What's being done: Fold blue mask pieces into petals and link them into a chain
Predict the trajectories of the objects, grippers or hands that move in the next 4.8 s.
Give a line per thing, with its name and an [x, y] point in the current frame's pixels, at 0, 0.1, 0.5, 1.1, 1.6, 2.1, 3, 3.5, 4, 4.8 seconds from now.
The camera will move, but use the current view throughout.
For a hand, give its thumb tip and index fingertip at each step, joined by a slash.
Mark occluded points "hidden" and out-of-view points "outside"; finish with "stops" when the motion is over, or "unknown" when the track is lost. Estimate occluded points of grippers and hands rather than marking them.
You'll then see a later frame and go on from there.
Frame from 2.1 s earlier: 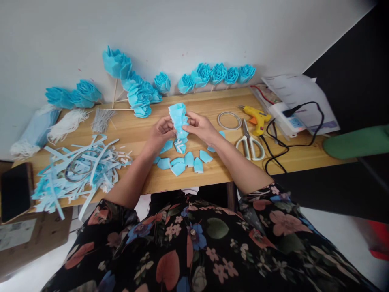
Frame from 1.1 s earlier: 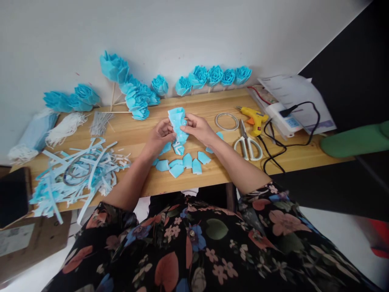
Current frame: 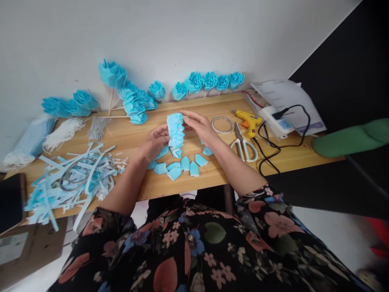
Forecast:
chain of linked blue petals: [176, 131] [176, 131] [178, 131] [173, 139] [172, 142] [172, 142] [174, 143] [173, 139] [173, 138] [173, 143]
left hand: [172, 138]/[174, 128] [173, 139]/[175, 129] [168, 129]/[171, 129] [168, 128]/[166, 137] [170, 128]/[167, 137] stops
right hand: [183, 119]/[178, 113] [183, 120]/[178, 113] [182, 123]/[178, 116] [179, 127]/[173, 119] [174, 133]/[173, 131] [175, 133]/[174, 133] [176, 131]/[175, 134] [178, 125]/[174, 124] [180, 120]/[176, 118] [175, 132]/[174, 133]

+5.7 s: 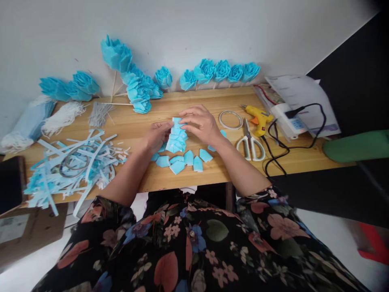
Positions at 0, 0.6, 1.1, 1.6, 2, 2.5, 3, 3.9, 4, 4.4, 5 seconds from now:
right hand: [180, 126]/[178, 125] [181, 125]/[178, 127] [184, 122]/[178, 124] [182, 124]/[182, 109] [183, 124]/[180, 107] [184, 121]/[180, 107] [183, 123]/[178, 111] [183, 126]/[177, 113] [183, 126]/[178, 112] [186, 118]/[180, 108] [188, 114]/[184, 106]

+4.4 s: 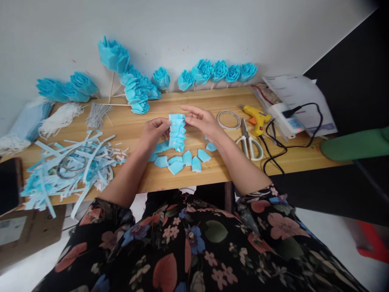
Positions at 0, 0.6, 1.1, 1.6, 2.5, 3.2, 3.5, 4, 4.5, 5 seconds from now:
chain of linked blue petals: [177, 131] [175, 130] [169, 122] [166, 118] [178, 121] [176, 117] stops
blue petal with white tape strips: [180, 149] [180, 149] [180, 149] [181, 142] [183, 144] [177, 129] [177, 128] [179, 125] [179, 125] [172, 131]
short white tape strip: hidden hidden hidden hidden hidden hidden [168, 124] [160, 125] [165, 119] [166, 110]
left hand: [174, 122]/[170, 128] [172, 121]/[168, 127] [164, 115]/[163, 122] [161, 110]/[159, 118] [176, 122]/[178, 121] [176, 127]/[170, 129] [168, 122]/[166, 128] [158, 111]/[159, 126] [160, 111]/[164, 121] [172, 128]/[166, 111]
right hand: [184, 119]/[178, 108] [186, 114]/[182, 107] [189, 115]/[184, 111] [183, 142]/[181, 138] [188, 141]/[188, 139] [182, 127]/[178, 120] [182, 126]/[178, 120] [184, 121]/[181, 116] [184, 120]/[181, 115] [178, 128]/[174, 121]

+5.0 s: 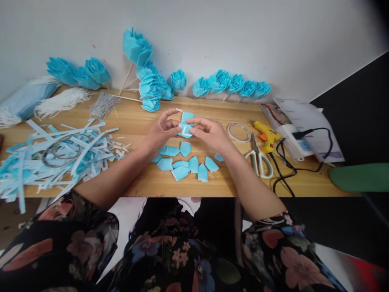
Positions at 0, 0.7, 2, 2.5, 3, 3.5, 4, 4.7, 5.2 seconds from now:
right hand: [189, 130]/[185, 122] [192, 123]/[191, 119] [190, 130]/[191, 132] [190, 134]/[190, 135] [189, 136]/[190, 137] [191, 123]/[190, 118] [188, 130]/[184, 118] stops

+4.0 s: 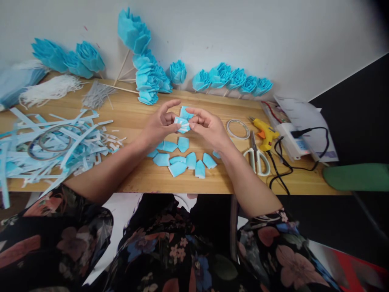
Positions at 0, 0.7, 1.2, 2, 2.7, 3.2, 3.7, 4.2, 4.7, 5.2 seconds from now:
left hand: [183, 127]/[181, 103] [183, 127]/[181, 103] [182, 126]/[179, 103] [186, 131]/[185, 108] [180, 126]/[178, 104] [179, 124]/[177, 103] [181, 123]/[178, 102] [185, 125]/[182, 126] stops
right hand: [187, 125]/[183, 111] [186, 127]/[182, 111] [187, 124]/[182, 111] [185, 130]/[180, 114] [189, 123]/[184, 110] [189, 125]/[183, 113] [187, 129]/[181, 118] [185, 123]/[188, 123] [185, 125]/[184, 126] [184, 126]/[181, 126]

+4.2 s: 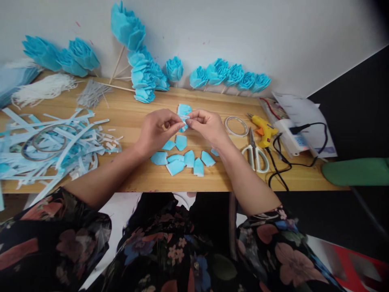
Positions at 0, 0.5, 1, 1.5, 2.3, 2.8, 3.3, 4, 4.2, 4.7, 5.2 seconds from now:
left hand: [183, 122]/[179, 124] [181, 123]/[180, 122] [178, 124]/[180, 125] [178, 121]/[180, 123] [184, 121]/[177, 125] [181, 121]/[175, 125] [178, 120]/[176, 123] [179, 123]/[179, 128] [179, 123]/[179, 128] [131, 84]/[124, 94] [170, 119]/[168, 115]
right hand: [183, 121]/[186, 120] [182, 122]/[181, 124] [182, 123]/[178, 124] [183, 122]/[181, 124] [183, 122]/[183, 126] [185, 123]/[183, 127] [185, 120]/[184, 124] [184, 123]/[180, 125] [184, 123]/[180, 126] [190, 112]/[190, 117] [188, 117]/[186, 121]

